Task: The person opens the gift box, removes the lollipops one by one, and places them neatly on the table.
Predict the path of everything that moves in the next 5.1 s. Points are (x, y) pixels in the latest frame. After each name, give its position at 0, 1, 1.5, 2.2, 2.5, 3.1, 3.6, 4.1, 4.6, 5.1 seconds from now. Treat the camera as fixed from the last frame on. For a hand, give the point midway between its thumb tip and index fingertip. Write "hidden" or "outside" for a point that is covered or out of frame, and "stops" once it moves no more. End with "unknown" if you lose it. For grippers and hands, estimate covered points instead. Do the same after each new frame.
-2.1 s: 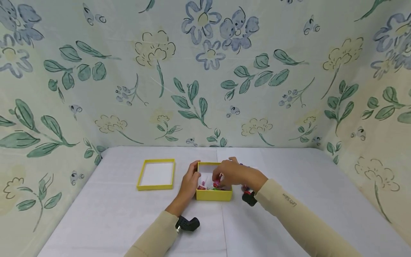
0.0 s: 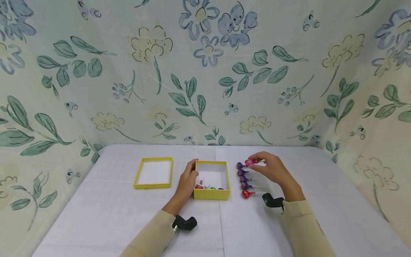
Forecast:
pink lollipop: (250, 163) (259, 160) (260, 162) (259, 164) stops
right hand: (252, 163) (262, 161) (262, 164) (262, 167) (261, 167) (262, 167) (260, 163) (254, 161) (242, 164) (230, 170)

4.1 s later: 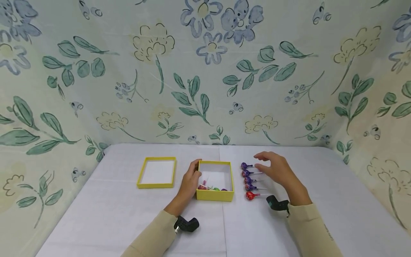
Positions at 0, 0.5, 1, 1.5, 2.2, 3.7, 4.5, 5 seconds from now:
right hand: (258, 162) (246, 165) (233, 172) (225, 177) (218, 185) (217, 191) (218, 190) (219, 182)

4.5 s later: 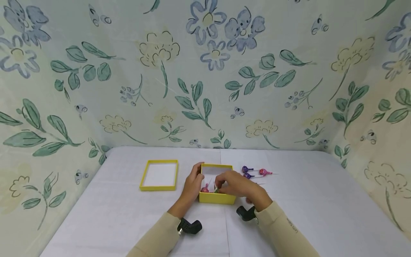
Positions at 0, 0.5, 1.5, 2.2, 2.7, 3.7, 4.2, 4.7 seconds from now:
green lollipop: (218, 191) (219, 183) (239, 175) (248, 173) (254, 170) (269, 169) (269, 172) (267, 176)
right hand: (220, 192) (222, 184) (244, 176) (253, 175) (259, 171) (272, 170) (271, 173) (268, 176)

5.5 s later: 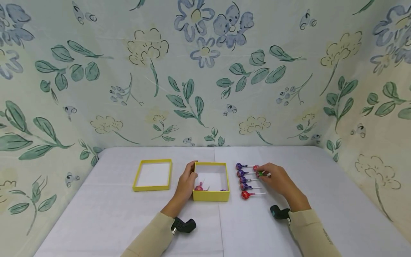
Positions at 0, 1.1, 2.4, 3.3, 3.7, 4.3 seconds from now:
right hand: (262, 174) (262, 175) (252, 171) (227, 172) (212, 171) (203, 177)

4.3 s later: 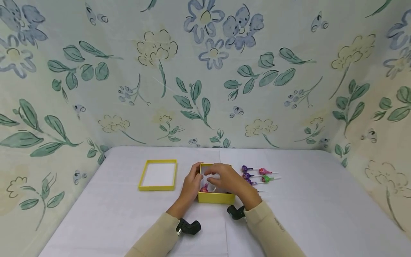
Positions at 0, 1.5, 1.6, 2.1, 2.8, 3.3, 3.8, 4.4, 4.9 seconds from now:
pink lollipop: (204, 189) (204, 189) (204, 189) (204, 189) (204, 190) (204, 189) (205, 189) (205, 187) (207, 180)
right hand: (209, 178) (208, 190) (208, 190) (208, 190) (209, 191) (208, 190) (208, 191) (208, 188) (209, 182)

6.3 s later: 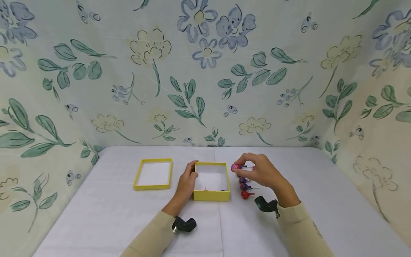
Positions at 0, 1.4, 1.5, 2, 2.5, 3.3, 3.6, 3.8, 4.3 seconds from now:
pink lollipop: (235, 168) (262, 174) (262, 174) (264, 178) (262, 182) stops
right hand: (238, 170) (266, 177) (267, 177) (267, 181) stops

